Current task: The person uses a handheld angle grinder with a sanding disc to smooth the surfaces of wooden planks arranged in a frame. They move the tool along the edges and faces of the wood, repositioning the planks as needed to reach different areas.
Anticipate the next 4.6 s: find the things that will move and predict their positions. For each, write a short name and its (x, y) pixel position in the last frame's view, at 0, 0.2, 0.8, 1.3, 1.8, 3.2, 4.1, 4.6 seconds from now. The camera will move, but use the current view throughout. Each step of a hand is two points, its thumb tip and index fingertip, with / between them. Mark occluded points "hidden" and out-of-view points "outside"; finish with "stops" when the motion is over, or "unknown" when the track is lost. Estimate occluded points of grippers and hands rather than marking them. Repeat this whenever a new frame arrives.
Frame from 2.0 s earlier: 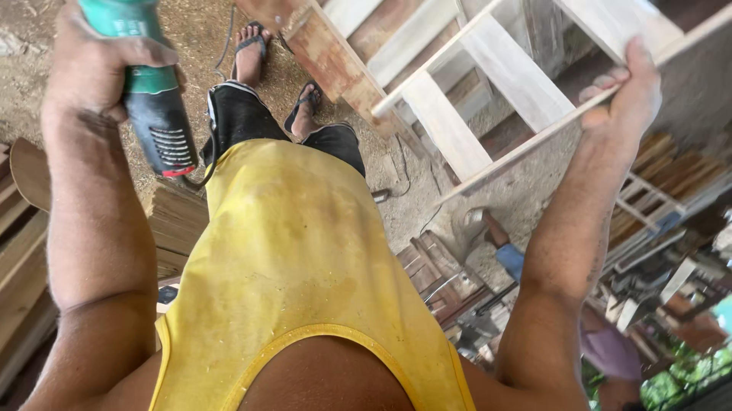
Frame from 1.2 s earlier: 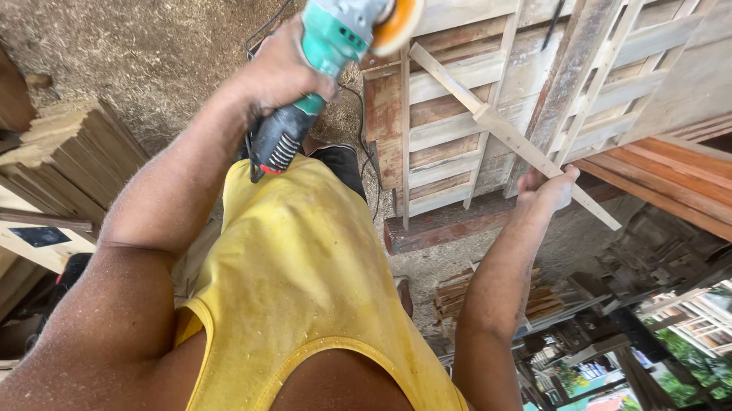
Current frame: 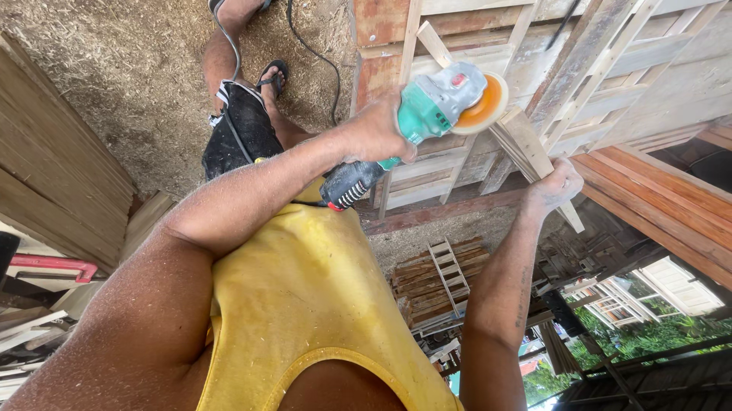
teal angle grinder with sanding disc: (409, 126) (399, 114) (391, 113) (409, 118) (373, 95) (393, 72) outside (58, 10)
pale slatted wooden frame: (520, 139) (517, 135) (521, 133) (527, 139) (523, 139) (518, 120) (489, 132) (599, 216)
left hand: (408, 153)/(403, 105) (409, 137)/(403, 93) (398, 137)/(397, 89) (412, 143)/(412, 100) (380, 128)/(396, 74) (398, 100)/(397, 62) outside (115, 45)/outside
right hand: (562, 158)/(544, 164) (564, 159)/(546, 160) (571, 161)/(552, 161) (573, 161)/(555, 161) (580, 158)/(554, 158) (549, 169)/(546, 165) (502, 175)/(520, 181) (617, 136)/(634, 141)

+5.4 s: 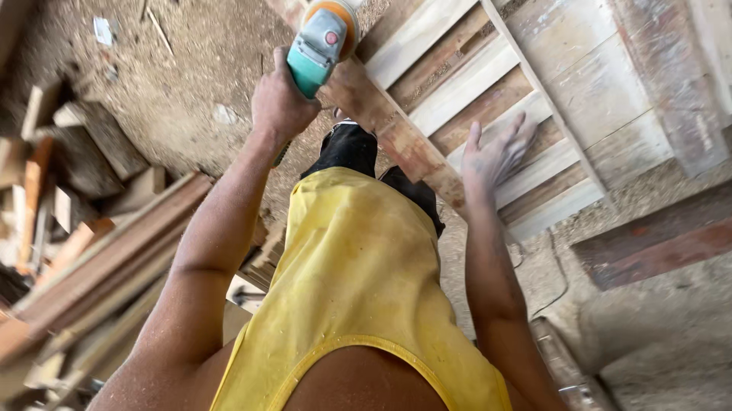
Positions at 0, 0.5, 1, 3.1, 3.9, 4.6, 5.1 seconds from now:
teal angle grinder with sanding disc: (311, 66) (373, 29) (361, 6) (375, 31) (352, 133) (418, 91) (421, 88)
pale slatted wooden frame: (463, 86) (495, 128) (491, 135) (497, 144) (498, 155) (498, 163) (500, 166)
left hand: (309, 101)/(285, 48) (354, 55)/outside (368, 15)/outside (393, 30)/(387, 16) (341, 151)/(345, 103) (401, 102)/(409, 67) unknown
right hand: (478, 120)/(525, 109) (471, 161)/(508, 169) (467, 161)/(506, 171) (435, 177)/(500, 175) (440, 174)/(511, 170) (441, 178)/(510, 178) (436, 178)/(508, 180)

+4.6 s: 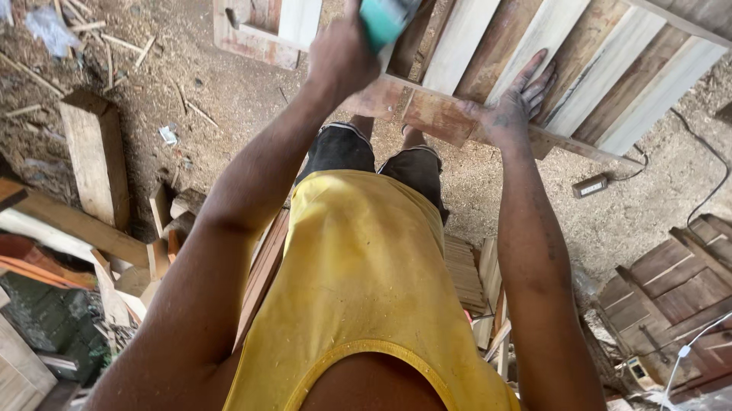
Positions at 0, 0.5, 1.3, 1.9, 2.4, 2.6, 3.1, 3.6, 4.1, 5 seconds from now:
teal angle grinder with sanding disc: (380, 25) (380, 20) (380, 12) (394, 3) (468, 14) (543, 28) (491, 12) (316, 12) (552, 28) (505, 77)
pale slatted wooden frame: (498, 51) (495, 52) (414, 26) outside outside outside outside outside outside outside
right hand: (465, 103)/(550, 56) (458, 106)/(546, 60) (547, 136)/(609, 129) (530, 118)/(568, 99) (532, 126)/(547, 119) (535, 128)/(544, 125) (535, 127)/(545, 130) (540, 132)/(550, 130) (541, 129)/(554, 127) (552, 122)/(559, 122)

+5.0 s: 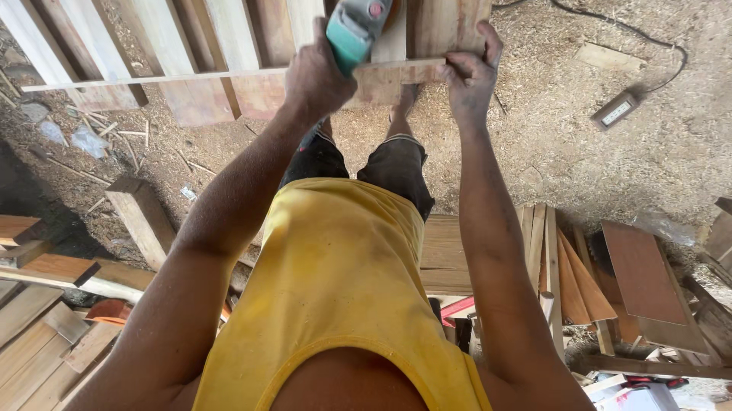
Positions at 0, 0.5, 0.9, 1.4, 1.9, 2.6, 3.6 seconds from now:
teal angle grinder with sanding disc: (349, 46) (391, 100) (341, 99) (355, 94) (245, 114) (257, 126) (140, 143)
pale slatted wooden frame: (204, 23) (196, 38) (201, 39) (279, 42) (306, 47) (310, 43) (294, 29)
left hand: (339, 71)/(326, 29) (375, 116)/(365, 75) (324, 124)/(319, 83) (338, 123)/(327, 85) (261, 129)/(225, 102) (253, 146)/(227, 117) (160, 150)/(111, 134)
right hand: (435, 67)/(441, 63) (436, 61)/(442, 50) (433, 55)/(437, 43) (419, 62)/(426, 47) (426, 51)/(431, 47) (416, 66)/(425, 20) (428, 68)/(444, 17)

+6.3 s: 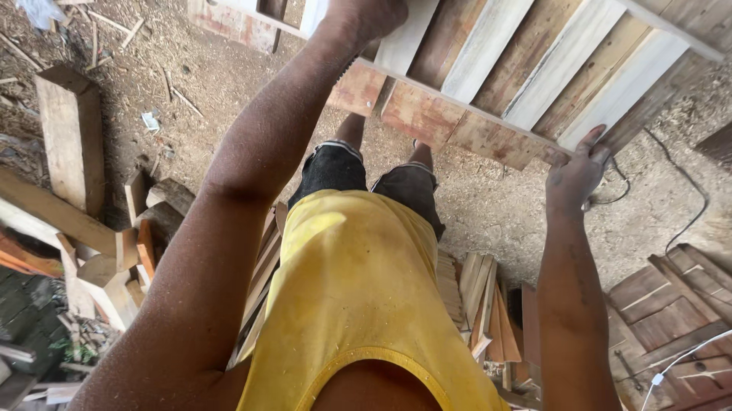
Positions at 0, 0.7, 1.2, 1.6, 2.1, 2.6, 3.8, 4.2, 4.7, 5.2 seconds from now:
teal angle grinder with sanding disc: hidden (408, 24) (430, 64) (447, 93) (456, 63) (449, 121) (535, 68) (497, 136) (599, 121) (638, 84)
pale slatted wooden frame: (446, 34) (448, 36) (436, 37) (435, 28) (422, 30) (438, 25) (442, 25) (452, 30) (472, 15) (475, 11)
right hand: (558, 151)/(604, 123) (568, 150)/(617, 122) (570, 150)/(618, 121) (564, 147)/(611, 120) (563, 146)/(610, 122) (557, 145)/(608, 121) (552, 146)/(605, 124) (566, 147)/(619, 132) (601, 160)/(607, 161) (601, 163)/(608, 163)

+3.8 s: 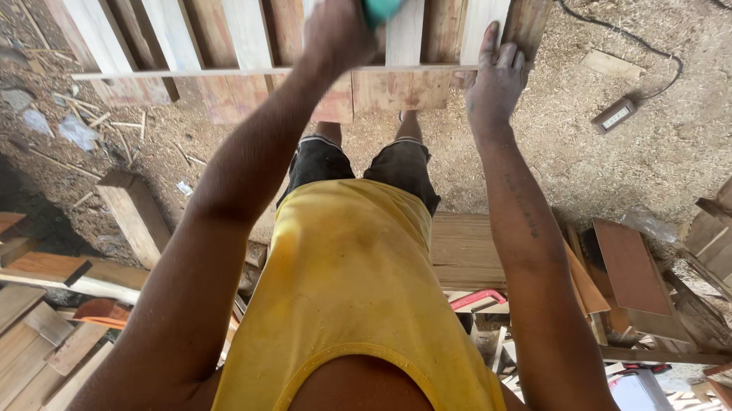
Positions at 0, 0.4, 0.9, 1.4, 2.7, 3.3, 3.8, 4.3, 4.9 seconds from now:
teal angle grinder with sanding disc: (380, 11) (376, 94) (467, 28) outside (422, 14) (474, 95) (445, 73) outside outside
pale slatted wooden frame: (286, 21) (288, 21) (287, 0) outside outside outside outside outside outside
left hand: (376, 31)/outside (357, 113)/(358, 76) (440, 58)/(446, 10) outside outside (452, 115)/(457, 78) (421, 97)/(425, 53) outside outside
right hand: (466, 71)/(497, 23) (475, 66)/(512, 24) (517, 61)/(523, 58) (519, 64)/(525, 59) (532, 57)/(538, 53) (525, 59)/(530, 52) (533, 52)/(540, 44) (533, 58)/(540, 52) (505, 64)/(528, 37)

